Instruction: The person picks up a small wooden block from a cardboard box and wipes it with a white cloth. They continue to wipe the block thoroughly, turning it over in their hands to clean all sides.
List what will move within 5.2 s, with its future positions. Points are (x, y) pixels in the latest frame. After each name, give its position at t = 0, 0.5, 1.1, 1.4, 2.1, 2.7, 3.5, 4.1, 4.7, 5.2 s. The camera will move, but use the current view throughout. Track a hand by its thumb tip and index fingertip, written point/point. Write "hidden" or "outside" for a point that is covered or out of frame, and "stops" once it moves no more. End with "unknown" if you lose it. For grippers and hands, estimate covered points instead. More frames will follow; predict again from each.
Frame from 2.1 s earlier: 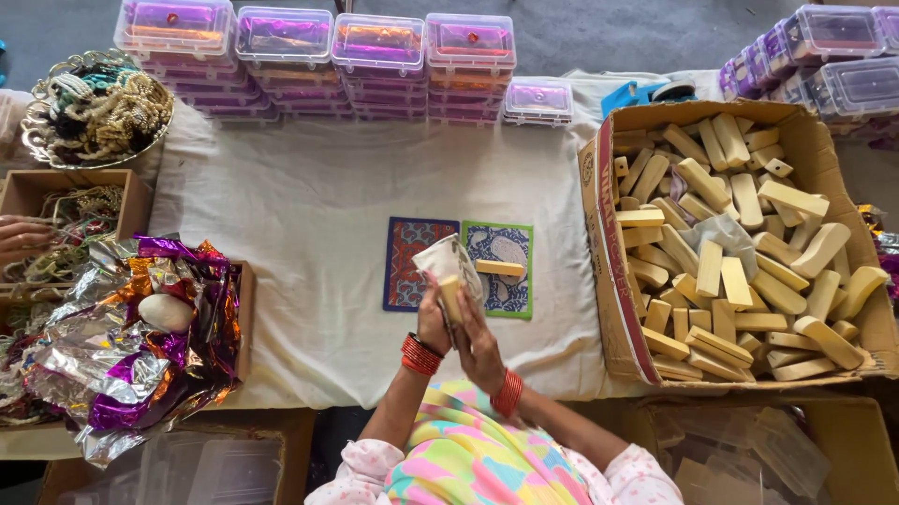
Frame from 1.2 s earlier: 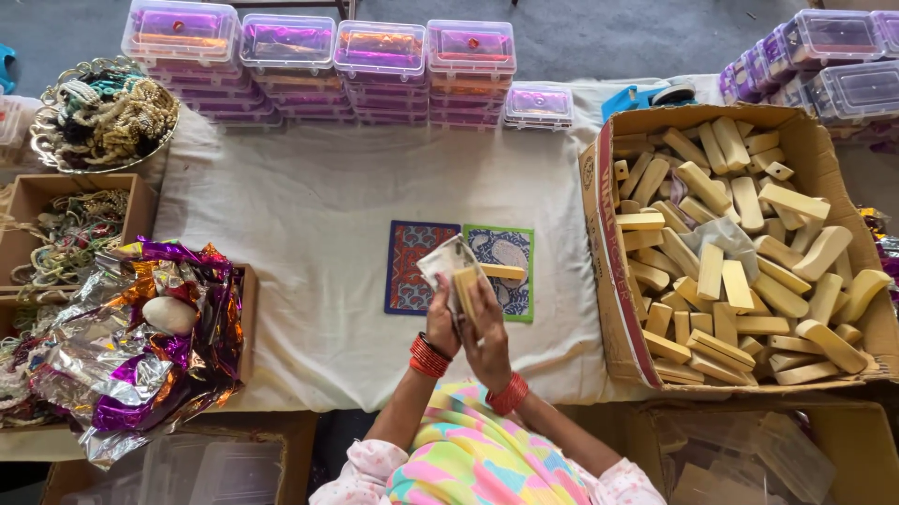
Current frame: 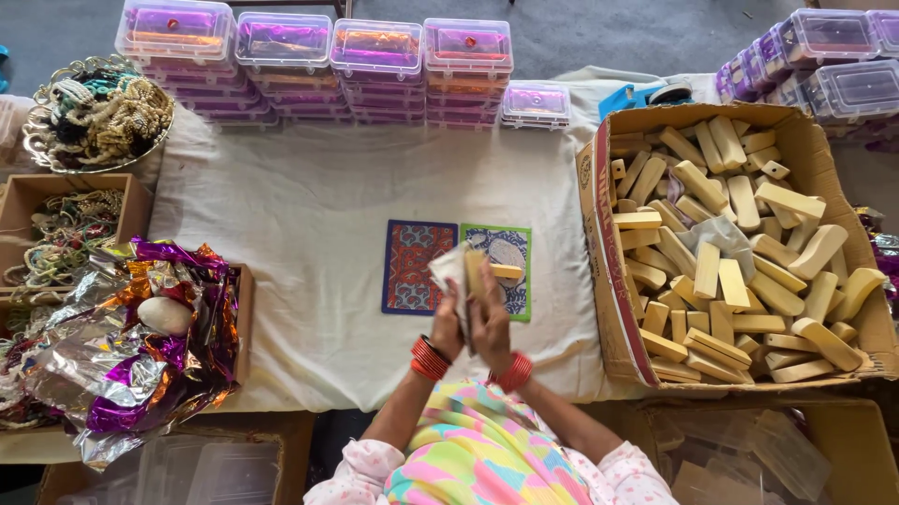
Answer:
small wooden block: (475, 275) (492, 249) (483, 249) (449, 309) (468, 279) (458, 291) (498, 250) (499, 249) (494, 243) (486, 258)
white printed cloth: (454, 285) (471, 303) (466, 303) (434, 276) (450, 282) (442, 277) (481, 311) (480, 306) (480, 304) (468, 293)
left hand: (447, 281)/(474, 275) (461, 293)/(489, 281) (457, 294)/(484, 280) (413, 277)/(449, 271) (442, 282)/(467, 271) (429, 282)/(462, 276) (477, 301)/(496, 286) (473, 296)/(498, 283) (476, 293)/(503, 284) (463, 284)/(495, 279)
right hand: (474, 297)/(487, 263) (489, 276)/(504, 237) (483, 274)/(496, 238) (454, 335)/(455, 300) (473, 306)/(476, 272) (462, 315)/(467, 285) (500, 274)/(508, 241) (496, 275)/(507, 242) (488, 269)/(504, 234) (485, 285)/(494, 253)

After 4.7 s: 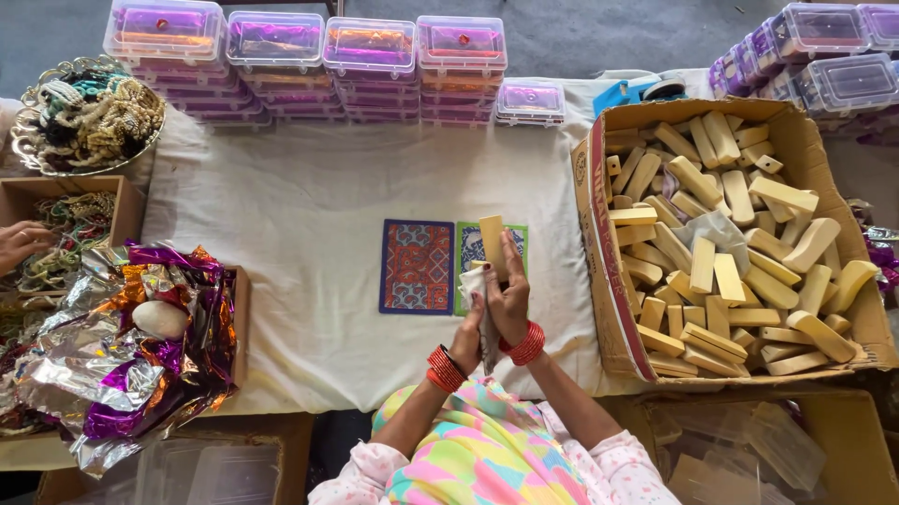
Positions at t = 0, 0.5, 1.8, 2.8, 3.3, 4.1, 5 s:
small wooden block: (493, 243) (485, 258) (498, 242) (454, 303) (466, 294) (462, 293) (467, 272)
white printed cloth: (479, 304) (467, 293) (476, 302) (440, 269) (444, 271) (444, 271) (453, 292)
left hand: (475, 293)/(502, 284) (462, 285)/(494, 278) (466, 289)/(493, 281) (416, 268)/(447, 258) (427, 271)/(455, 260) (427, 272)/(457, 261) (445, 279)/(475, 270)
right hand: (488, 269)/(503, 234) (484, 286)/(493, 253) (496, 270)/(507, 235) (459, 334)/(465, 301) (472, 321)/(483, 285) (471, 325)/(468, 298) (480, 302)/(482, 274)

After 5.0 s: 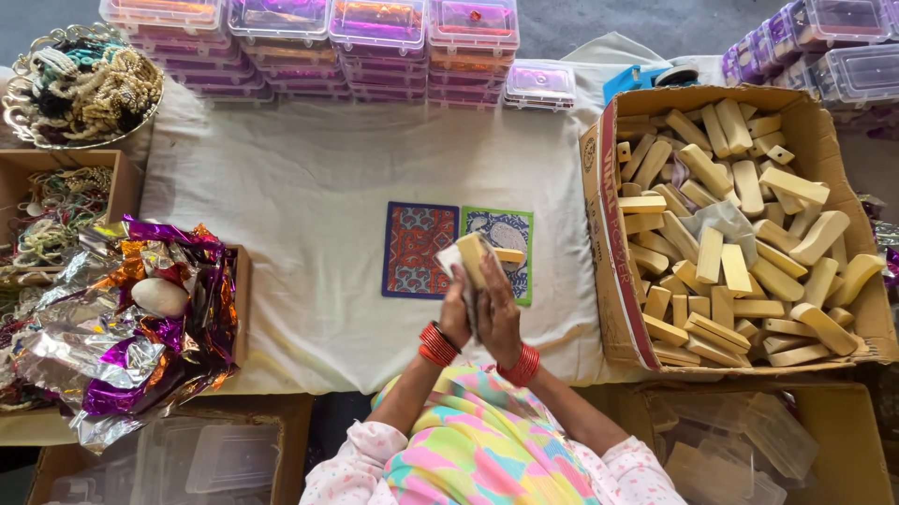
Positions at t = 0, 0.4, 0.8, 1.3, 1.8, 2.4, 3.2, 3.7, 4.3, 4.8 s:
small wooden block: (473, 260) (477, 262) (470, 286) (470, 278) (476, 251) (499, 245) (459, 288) (491, 252) (475, 254) (481, 245)
white printed cloth: (458, 279) (458, 275) (449, 259) (450, 256) (462, 279) (476, 287) (443, 256) (467, 284) (456, 278) (463, 285)
left hand: (450, 267)/(480, 258) (451, 269)/(481, 262) (431, 258)/(466, 252) (432, 259)/(465, 252) (456, 272)/(482, 261) (468, 277)/(497, 267) (423, 258)/(455, 248) (452, 275)/(483, 266) (441, 268)/(471, 255) (450, 276)/(483, 266)
right hand: (486, 290)/(488, 261) (479, 297)/(482, 272) (478, 318)/(476, 295) (482, 310)/(488, 279) (483, 282)/(492, 250) (497, 264)/(510, 229) (466, 306)/(478, 272) (493, 270)/(503, 235) (481, 276)/(490, 241) (481, 269)/(491, 233)

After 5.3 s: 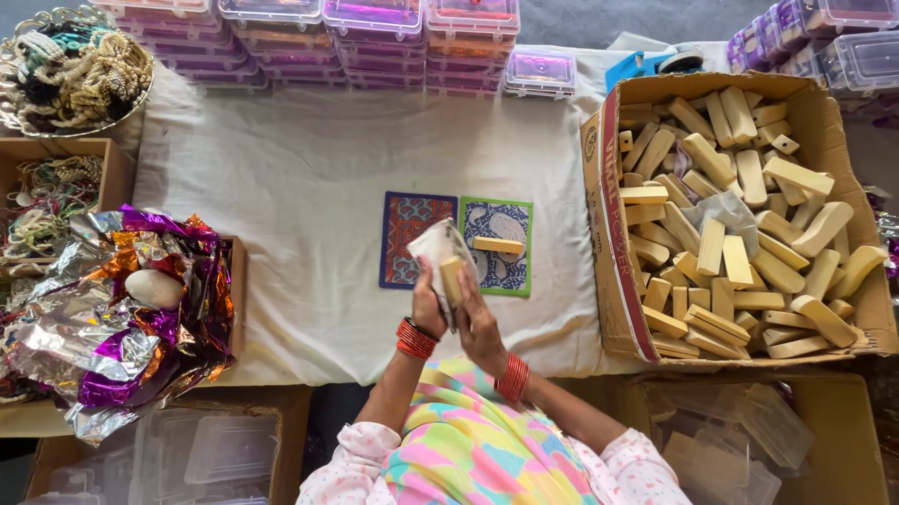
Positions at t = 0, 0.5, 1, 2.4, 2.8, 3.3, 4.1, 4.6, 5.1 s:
small wooden block: (454, 282) (453, 287) (479, 250) (454, 288) (495, 235) (459, 284) (467, 265) (461, 289) (464, 277)
white printed cloth: (440, 257) (439, 252) (454, 271) (440, 254) (473, 282) (440, 257) stops
left hand: (418, 258)/(451, 247) (417, 254)/(446, 241) (439, 264)/(470, 254) (419, 255)/(448, 243) (446, 266)/(481, 258) (422, 255)/(453, 247) (433, 256)/(463, 248) (418, 252)/(449, 240) (427, 254)/(458, 245)
right hand: (457, 306)/(462, 272) (464, 309)/(468, 274) (483, 272)/(491, 238) (463, 310)/(468, 276) (500, 242)/(509, 215) (466, 308)/(466, 278) (471, 291)/(482, 256) (463, 312)/(475, 275) (469, 303)/(480, 266)

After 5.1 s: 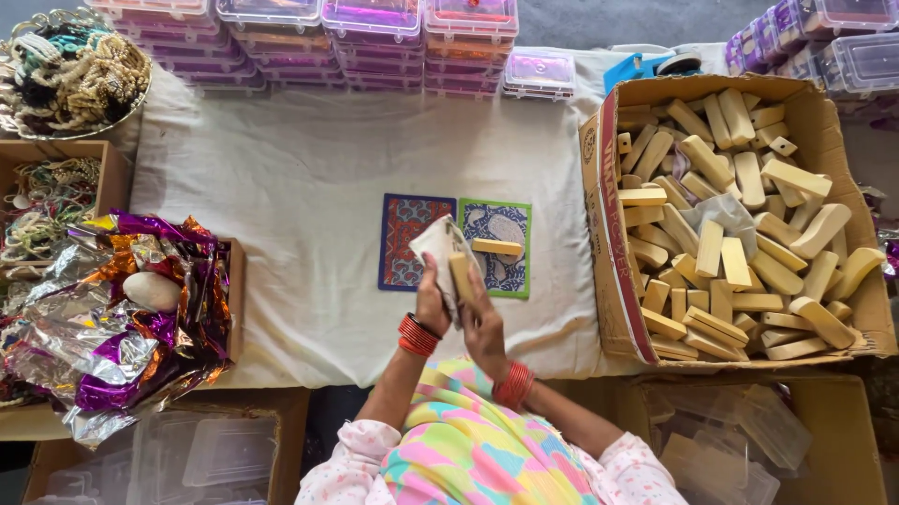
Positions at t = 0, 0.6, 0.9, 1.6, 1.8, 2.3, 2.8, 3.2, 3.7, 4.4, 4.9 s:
small wooden block: (461, 278) (462, 270) (468, 254) (488, 236) (475, 254) (481, 233) (467, 253) (453, 283) (464, 256) (460, 275) (481, 240)
white printed cloth: (440, 254) (440, 254) (449, 270) (468, 287) (453, 274) (466, 286) (449, 268) (434, 254) (447, 264) (440, 253) (458, 276)
left hand: (423, 255)/(454, 246) (427, 257)/(458, 247) (442, 267)/(469, 258) (457, 276)/(486, 265) (443, 267)/(473, 257) (456, 278)/(482, 265) (441, 268)/(468, 258) (412, 253)/(445, 243) (440, 269)/(466, 256) (422, 256)/(457, 249) (451, 270)/(479, 261)
right hand: (465, 304)/(477, 267) (465, 297)/(476, 261) (472, 283)/(482, 247) (489, 264)/(502, 227) (478, 280)/(489, 243) (483, 258)/(493, 220) (474, 282)/(480, 247) (463, 313)/(461, 282) (473, 276)/(473, 247) (467, 298)/(471, 268) (488, 261)/(497, 231)

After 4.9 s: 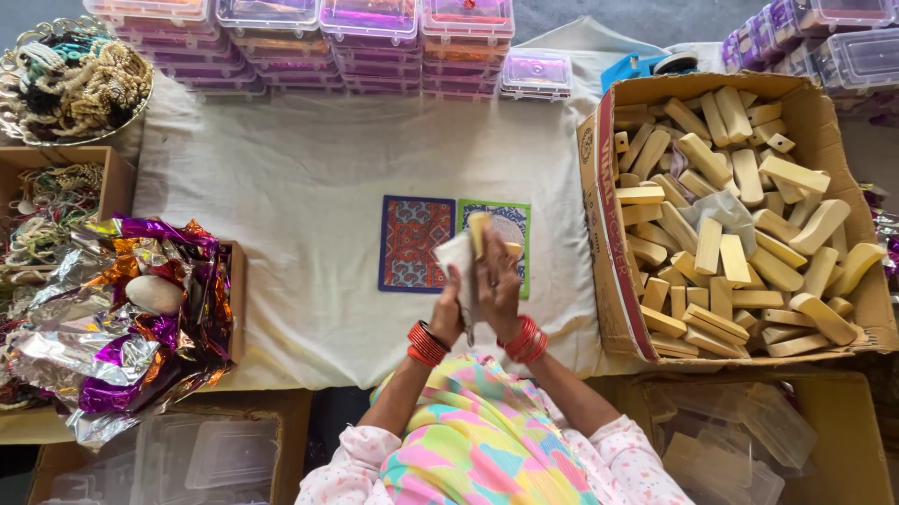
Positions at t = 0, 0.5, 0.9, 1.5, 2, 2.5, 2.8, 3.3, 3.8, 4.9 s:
small wooden block: (480, 237) (492, 231) (459, 270) (452, 279) (455, 282) (475, 243) (459, 262) (458, 284) (466, 254) (487, 227)
white printed cloth: (458, 274) (469, 286) (438, 250) (440, 252) (438, 250) (451, 263) (440, 251) (438, 248) (445, 255) (467, 278)
left hand: (451, 267)/(479, 258) (460, 274)/(488, 262) (424, 255)/(457, 245) (418, 254)/(451, 244) (418, 248)/(451, 238) (435, 258)/(466, 244) (423, 255)/(455, 244) (416, 246)/(449, 235) (433, 256)/(461, 243) (458, 269)/(487, 256)
right hand: (488, 258)/(496, 228) (484, 256)/(500, 217) (462, 300)/(472, 265) (457, 312)/(464, 279) (465, 307)/(475, 273) (482, 269)/(496, 232) (463, 295)/(469, 260) (465, 311)/(473, 278) (480, 282)/(484, 252) (491, 255)/(501, 222)

